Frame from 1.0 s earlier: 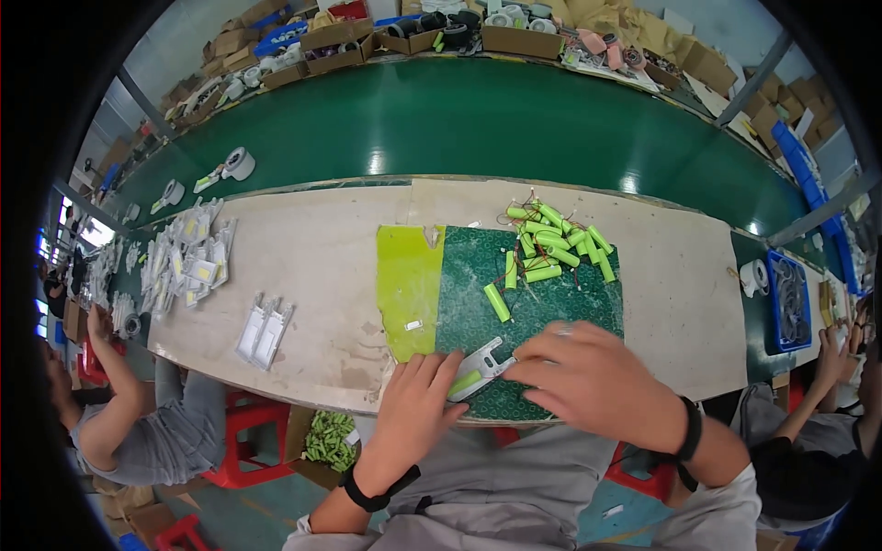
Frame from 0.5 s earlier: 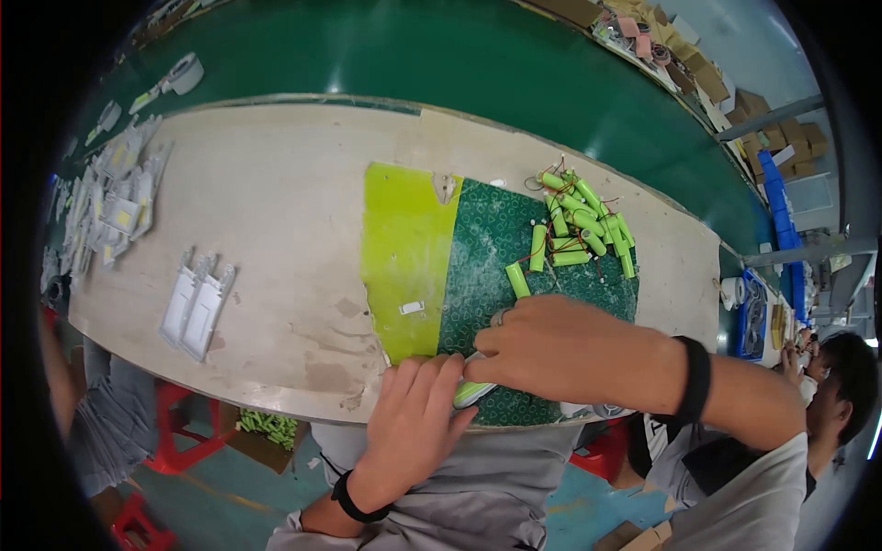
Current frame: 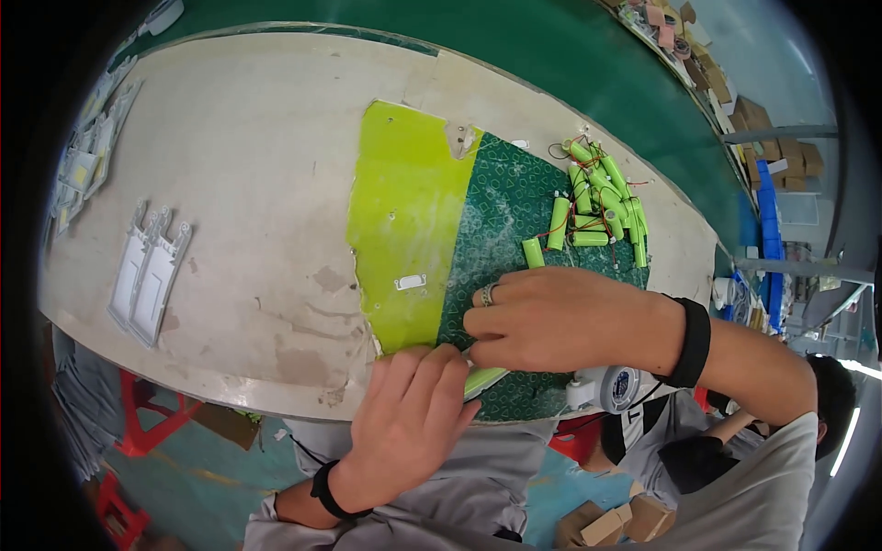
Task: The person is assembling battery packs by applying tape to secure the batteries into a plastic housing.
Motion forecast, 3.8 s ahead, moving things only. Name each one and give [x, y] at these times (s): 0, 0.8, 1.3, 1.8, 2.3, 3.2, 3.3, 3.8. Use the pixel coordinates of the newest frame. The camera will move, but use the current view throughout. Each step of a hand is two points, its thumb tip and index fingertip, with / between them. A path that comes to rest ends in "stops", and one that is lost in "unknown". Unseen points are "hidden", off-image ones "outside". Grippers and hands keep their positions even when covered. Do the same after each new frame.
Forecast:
white plastic housing with green battery: [481, 376] [484, 367] [486, 362] [491, 362] [515, 384] [525, 50] [556, 46] [556, 46]
round white fan head: [615, 387] [615, 387] [615, 387] [615, 387] [615, 385] [615, 103] [632, 103] [632, 103]
left hand: [465, 408]/[465, 357] [469, 413]/[463, 370] [467, 410]/[466, 365] [461, 409]/[466, 360] [443, 403]/[474, 364] [477, 58]/[500, 33] [499, 70]/[530, 39] [437, 342]/[427, 320]
right hand: [502, 357]/[499, 351] [525, 355]/[527, 348] [519, 351]/[516, 335] [587, 363]/[584, 311] [603, 406]/[620, 352] [599, 122]/[602, 78] [626, 125]/[638, 76] unknown

